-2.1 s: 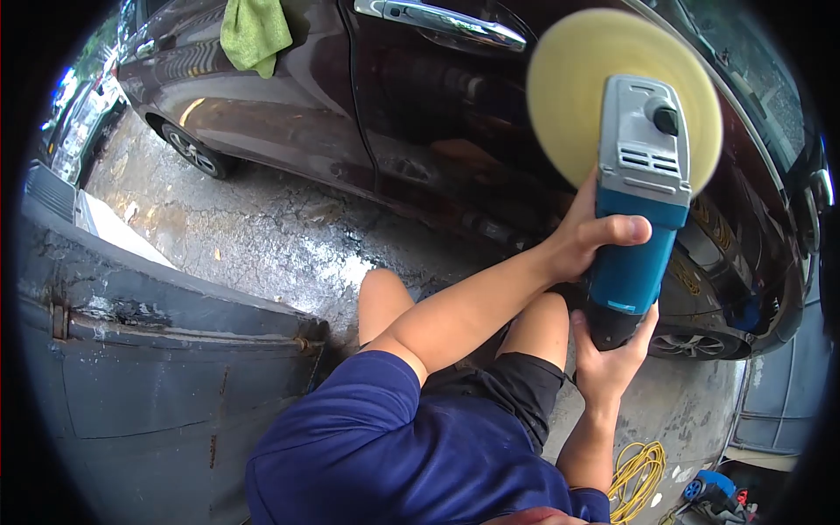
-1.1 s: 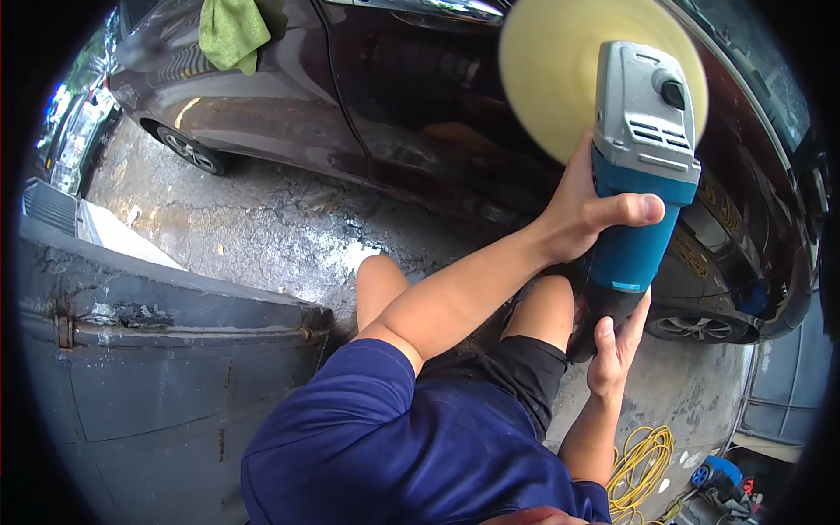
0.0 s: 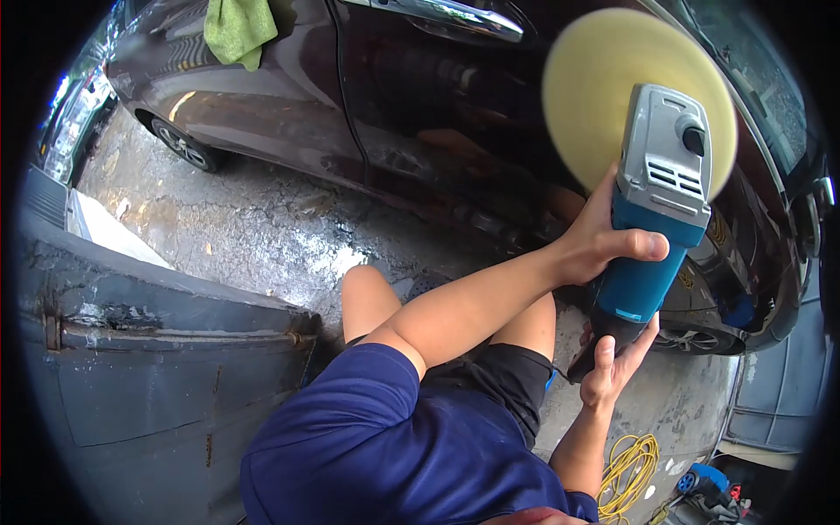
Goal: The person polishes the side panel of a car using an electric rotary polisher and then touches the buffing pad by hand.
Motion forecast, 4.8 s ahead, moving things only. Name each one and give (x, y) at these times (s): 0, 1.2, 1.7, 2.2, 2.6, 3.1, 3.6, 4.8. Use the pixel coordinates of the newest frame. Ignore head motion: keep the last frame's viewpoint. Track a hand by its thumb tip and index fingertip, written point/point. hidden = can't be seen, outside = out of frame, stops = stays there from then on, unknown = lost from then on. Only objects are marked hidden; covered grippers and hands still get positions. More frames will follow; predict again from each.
teal rotary polisher with yellow pad: (659, 190) (616, 167) (671, 218) (609, 165) (661, 229) (538, 147) (519, 153) (639, 211)
left hand: (660, 248)/(658, 164) (621, 231)/(645, 181) (667, 270)/(673, 197) (615, 232)/(639, 185) (669, 296)/(650, 206) (592, 217)/(534, 143) (573, 215)/(509, 145) (644, 276)/(639, 189)
right hand: (605, 338)/(648, 297) (600, 325)/(644, 273) (608, 352)/(654, 319) (586, 327)/(632, 280) (566, 349)/(623, 318) (496, 287)/(550, 226) (479, 287)/(529, 225) (554, 326)/(616, 298)

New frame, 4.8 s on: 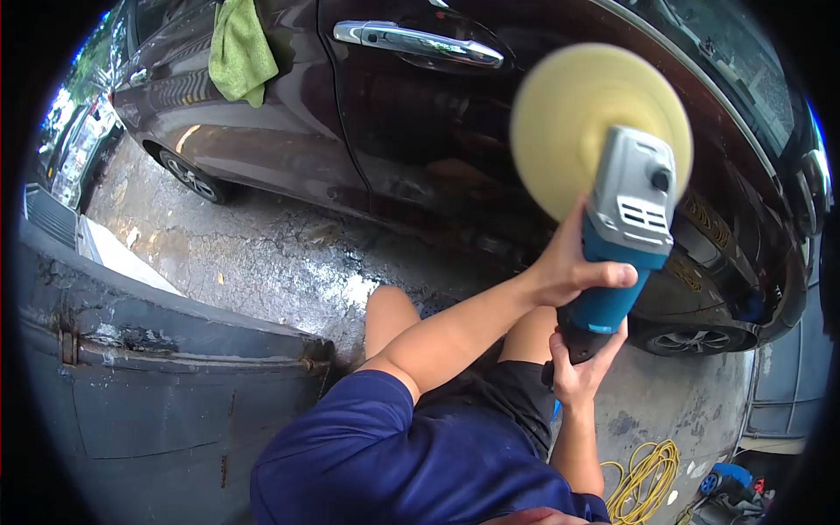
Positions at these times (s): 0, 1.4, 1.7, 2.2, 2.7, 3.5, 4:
teal rotary polisher with yellow pad: (627, 217) (592, 244) (481, 292) (375, 349) (364, 323) (353, 134) (348, 134)
left hand: (631, 278)/(624, 196) (590, 300)/(587, 219) (497, 345)/(501, 292) (353, 380)/(390, 343) (370, 365)/(370, 318) (379, 155)/(352, 132) (366, 156)/(355, 128)
right hand: (555, 336)/(615, 304) (535, 358)/(604, 317) (476, 400)/(526, 340) (433, 437)/(442, 376) (422, 417)/(436, 360) (398, 262)/(409, 219) (397, 261)/(409, 213)

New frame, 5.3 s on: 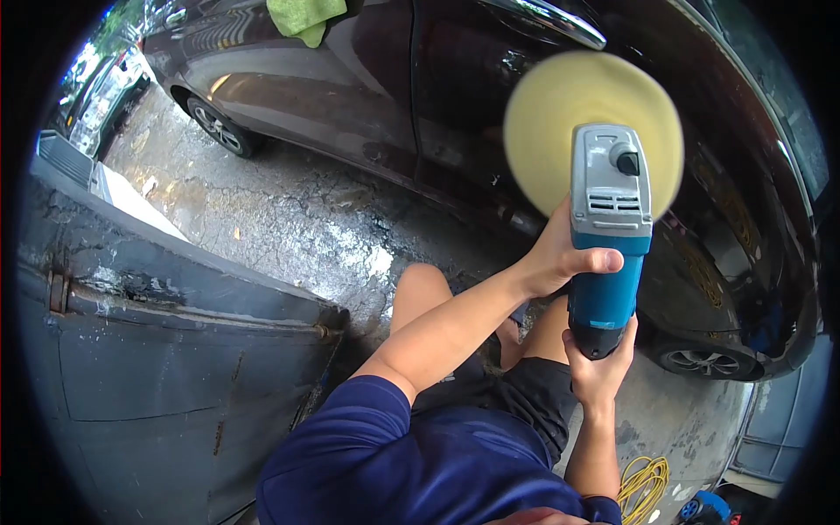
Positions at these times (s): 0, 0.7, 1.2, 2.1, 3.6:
teal rotary polisher with yellow pad: (609, 210) (393, 260) (389, 372) (358, 381) (480, 321)
left hand: (622, 259)/(624, 198) (380, 291)/(423, 246) (318, 372)/(408, 360) (263, 315)/(284, 276) (474, 330)/(433, 285)
right hand: (569, 334)/(615, 297) (448, 384)/(474, 306) (464, 435)/(473, 382) (460, 443)/(465, 402) (538, 396)/(559, 347)

